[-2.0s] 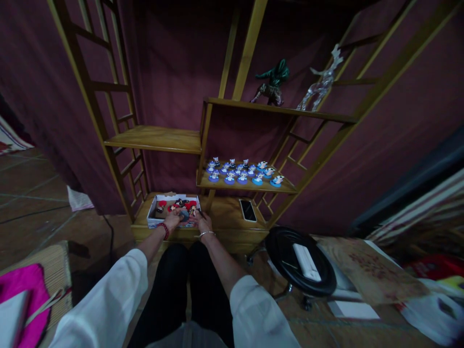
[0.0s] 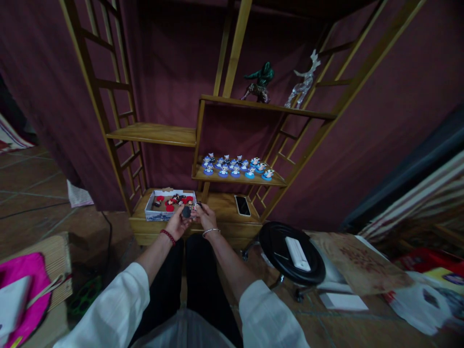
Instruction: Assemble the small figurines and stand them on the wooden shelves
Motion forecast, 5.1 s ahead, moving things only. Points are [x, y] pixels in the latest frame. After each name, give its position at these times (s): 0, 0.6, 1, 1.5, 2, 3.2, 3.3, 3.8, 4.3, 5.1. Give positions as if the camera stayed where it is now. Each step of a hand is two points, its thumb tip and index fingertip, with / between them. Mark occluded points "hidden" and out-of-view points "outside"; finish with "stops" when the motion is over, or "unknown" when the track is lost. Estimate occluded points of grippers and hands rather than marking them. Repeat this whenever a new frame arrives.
right hand: [196, 205]/[195, 205] [195, 204]/[196, 201] [194, 205]/[195, 199] [193, 206]/[193, 198] [192, 206]/[190, 197] [189, 208]/[187, 200] stops

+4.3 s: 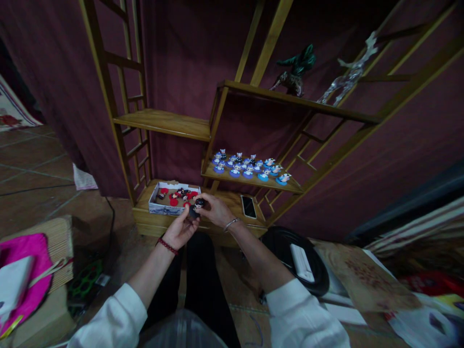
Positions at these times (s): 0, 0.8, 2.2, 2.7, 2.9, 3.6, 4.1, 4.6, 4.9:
small black-haired figurine with hair buns: [199, 205] [199, 203] [195, 201] [195, 201] [195, 202] [191, 196] [190, 193] [190, 190] [190, 188]
dark round figurine base: [193, 213] [192, 212] [190, 210] [191, 210] [191, 211] [188, 205] [188, 202] [188, 199] [188, 196]
left hand: [189, 206]/[195, 207] [187, 205]/[194, 207] [185, 204]/[192, 207] [185, 204]/[191, 206] [186, 204]/[192, 206] [184, 201]/[190, 198] [182, 198]/[189, 196] [184, 195]/[190, 195] [184, 193]/[187, 192]
right hand: [197, 210]/[193, 201] [195, 208]/[193, 200] [194, 207]/[189, 196] [194, 207]/[191, 197] [193, 207]/[190, 196] [191, 205]/[190, 189] [187, 206]/[188, 196] [188, 204]/[189, 194] [188, 201]/[189, 191]

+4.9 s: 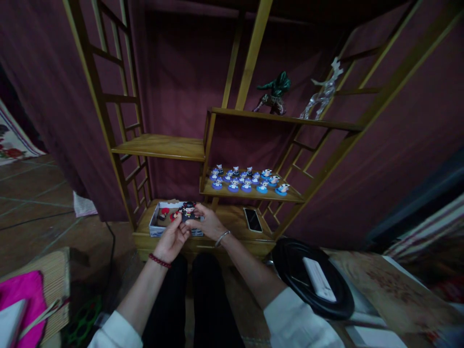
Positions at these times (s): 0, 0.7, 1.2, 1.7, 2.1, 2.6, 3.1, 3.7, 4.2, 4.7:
small black-haired figurine with hair buns: [188, 210] [179, 192] [166, 171] [161, 156] [157, 151] [151, 144] [151, 134] stops
dark round figurine base: [186, 218] [179, 201] [165, 181] [160, 166] [157, 162] [151, 154] [152, 144] [152, 142] [153, 142] hidden
left hand: [183, 215]/[185, 214] [175, 201]/[174, 196] [163, 183]/[160, 177] [158, 167]/[155, 162] [156, 162]/[152, 157] [151, 155]/[146, 152] [150, 145]/[147, 142] [144, 143]/[148, 139] [149, 143]/[150, 139] [148, 141]/[149, 140]
right hand: [186, 224]/[187, 213] [174, 207]/[176, 195] [162, 188]/[165, 174] [157, 172]/[159, 159] [155, 168]/[157, 154] [150, 161]/[152, 149] [148, 151]/[151, 138] [151, 144]/[153, 135] [150, 144]/[154, 134] [149, 141]/[154, 131]

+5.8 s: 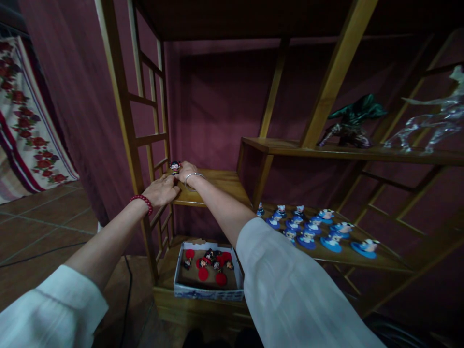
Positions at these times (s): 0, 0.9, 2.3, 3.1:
right hand: [171, 179]/[178, 170] [173, 174]/[177, 172] [177, 174]/[178, 175] [185, 179]/[183, 176]

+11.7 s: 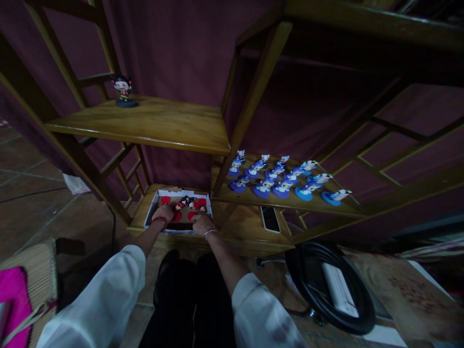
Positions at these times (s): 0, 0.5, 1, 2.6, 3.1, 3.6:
right hand: [196, 226]/[190, 225] [196, 225]/[191, 225] [196, 224]/[190, 224] [195, 222]/[190, 223] [196, 220]/[191, 214] [192, 220]/[189, 216]

